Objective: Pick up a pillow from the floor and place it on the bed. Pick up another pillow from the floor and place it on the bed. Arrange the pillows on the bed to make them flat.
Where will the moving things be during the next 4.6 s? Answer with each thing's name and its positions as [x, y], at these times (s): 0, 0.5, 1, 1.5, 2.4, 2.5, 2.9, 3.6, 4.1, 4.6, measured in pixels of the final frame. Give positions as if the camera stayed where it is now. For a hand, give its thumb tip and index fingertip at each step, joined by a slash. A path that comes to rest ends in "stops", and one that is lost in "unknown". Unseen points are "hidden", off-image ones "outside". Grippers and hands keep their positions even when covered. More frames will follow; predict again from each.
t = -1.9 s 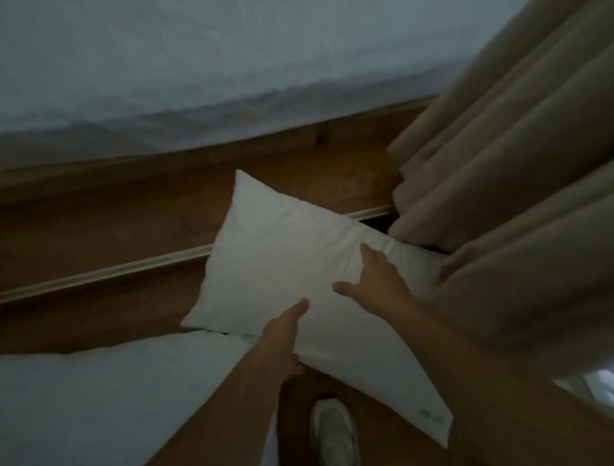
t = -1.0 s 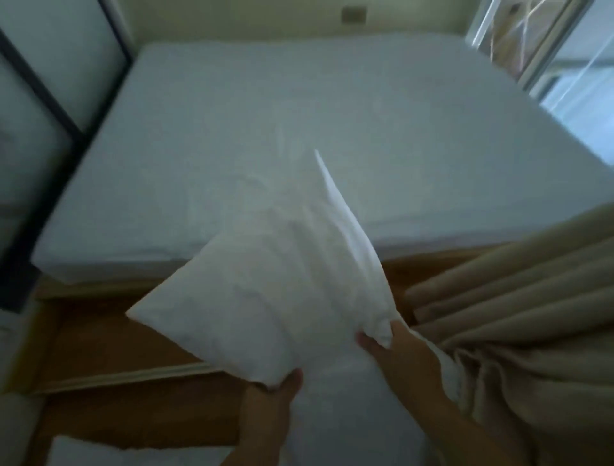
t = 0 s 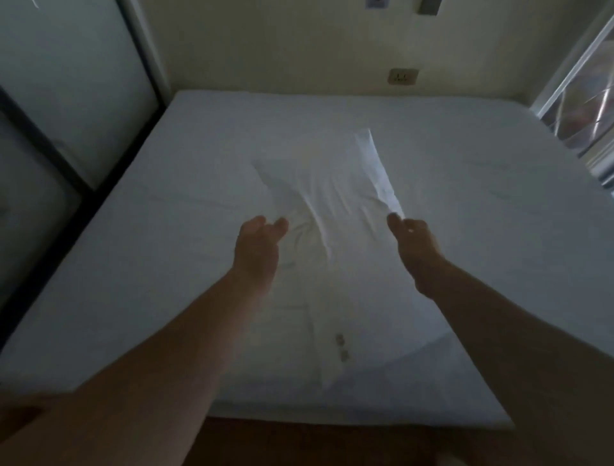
white pillow with small logo: [350, 250] [370, 231] stops
white pillow with small logo: outside outside outside outside outside outside [17, 238] [184, 230] [182, 201] [170, 117]
left hand: [288, 219]/[269, 222] [130, 403]/[137, 391] outside outside outside outside outside [153, 225]/[132, 228] [155, 189]/[143, 194] [140, 90]/[125, 92]
right hand: [390, 213]/[393, 230] [173, 413]/[195, 395] outside outside outside outside [99, 161]/[138, 180] [201, 205]/[234, 204] [207, 185]/[222, 185] [187, 81]/[205, 84]

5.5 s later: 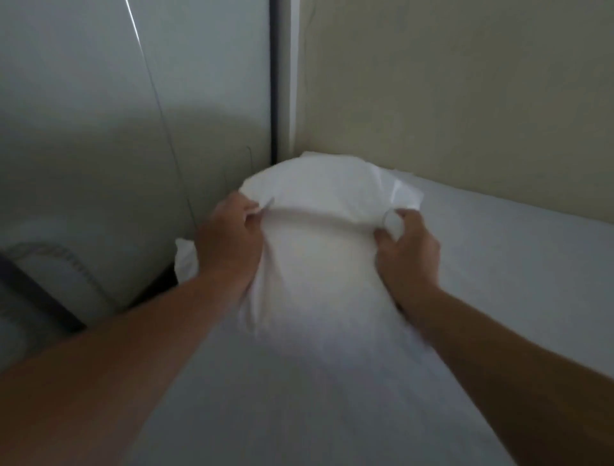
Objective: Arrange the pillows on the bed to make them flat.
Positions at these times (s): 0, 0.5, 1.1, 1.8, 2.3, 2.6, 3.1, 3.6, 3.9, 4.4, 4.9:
white pillow with small logo: [317, 255] [313, 237] [308, 240] [315, 242] [313, 249] stops
left hand: [253, 210]/[251, 208] [266, 217]/[256, 210] [300, 263]/[271, 227] [300, 275]/[285, 242] [433, 381]/[400, 321] outside unknown
right hand: [382, 227]/[394, 211] [367, 235]/[377, 225] [339, 247]/[357, 234] [353, 277]/[378, 255] [533, 428]/[570, 398] outside unknown

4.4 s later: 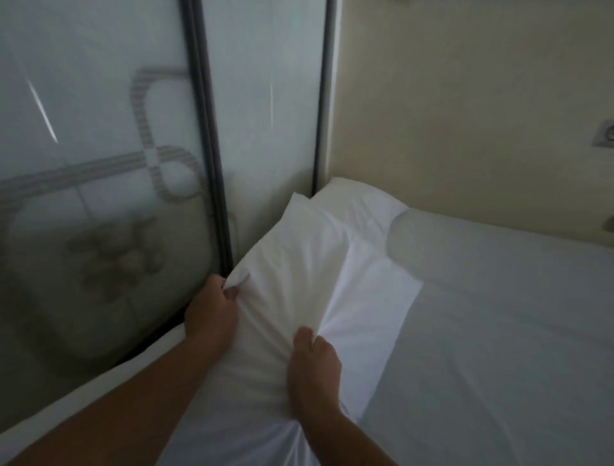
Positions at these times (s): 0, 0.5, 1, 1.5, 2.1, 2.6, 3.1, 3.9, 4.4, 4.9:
white pillow with small logo: [273, 356] [269, 393] [268, 389] [267, 386] [301, 361] [285, 394] [253, 398] [265, 371] [284, 353] [313, 351]
white pillow with small logo: [360, 211] [360, 211] [360, 211] [360, 211] [360, 211] [360, 211] [360, 211] [360, 211] [360, 211] [339, 226]
left hand: [229, 285]/[225, 291] [204, 384]/[179, 360] [165, 407]/[140, 383] [155, 387]/[114, 388] [222, 308]/[211, 321] unknown
right hand: [306, 333]/[302, 346] [323, 379]/[340, 384] [247, 361]/[256, 329] [284, 335]/[315, 314] [334, 300]/[347, 312] [201, 343]/[190, 337] [274, 309]/[280, 288] [308, 299]/[327, 283] [331, 268]/[355, 264] [319, 253]/[333, 231]

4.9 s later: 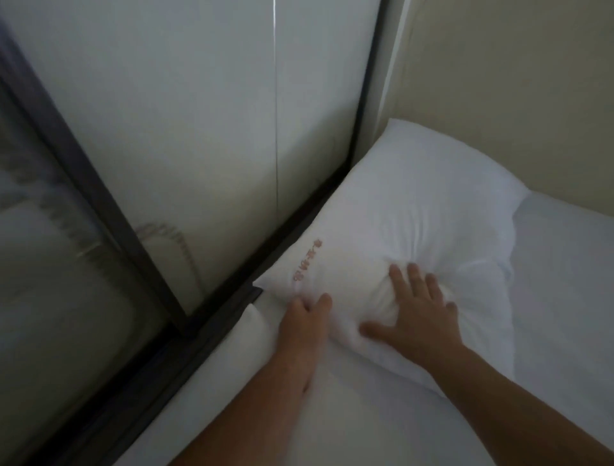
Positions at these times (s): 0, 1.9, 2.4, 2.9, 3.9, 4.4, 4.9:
white pillow with small logo: [408, 250] [467, 351] [408, 326] [386, 311] [429, 300] [422, 286] [404, 280]
left hand: [328, 297]/[322, 300] [212, 261]/[244, 275] [299, 396]/[309, 367] [175, 329]/[203, 360] [392, 334]/[349, 264] [341, 293]/[338, 296] [328, 279]/[330, 286]
right hand: [361, 324]/[395, 263] [566, 342]/[610, 362] [522, 226]/[543, 225] [459, 264]/[522, 296] [431, 270]/[473, 249] [491, 242]/[494, 240] [469, 244]/[470, 245]

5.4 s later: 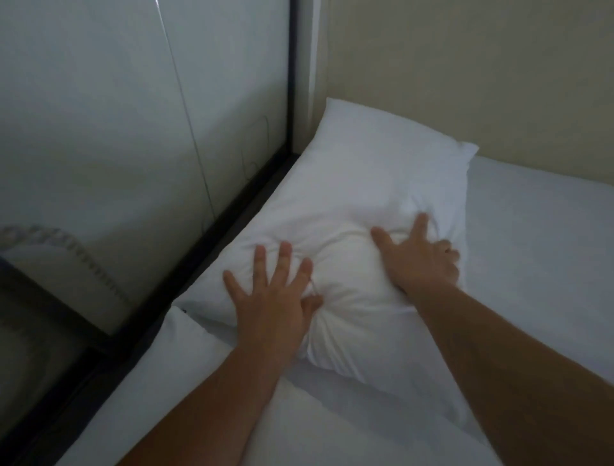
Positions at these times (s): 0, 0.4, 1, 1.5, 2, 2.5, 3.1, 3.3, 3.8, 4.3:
white pillow with small logo: [283, 432] [283, 432] [283, 432] [283, 432] [283, 432] outside outside outside outside outside
white pillow with small logo: [350, 245] [357, 250] [358, 251] [379, 260] stops
left hand: [320, 293]/[307, 255] [298, 287]/[292, 256] [331, 334]/[310, 292] outside unknown
right hand: [378, 229]/[423, 222] [412, 257]/[412, 250] [342, 264]/[356, 230] outside/[284, 398] outside/[318, 454] outside/[236, 443] outside outside unknown

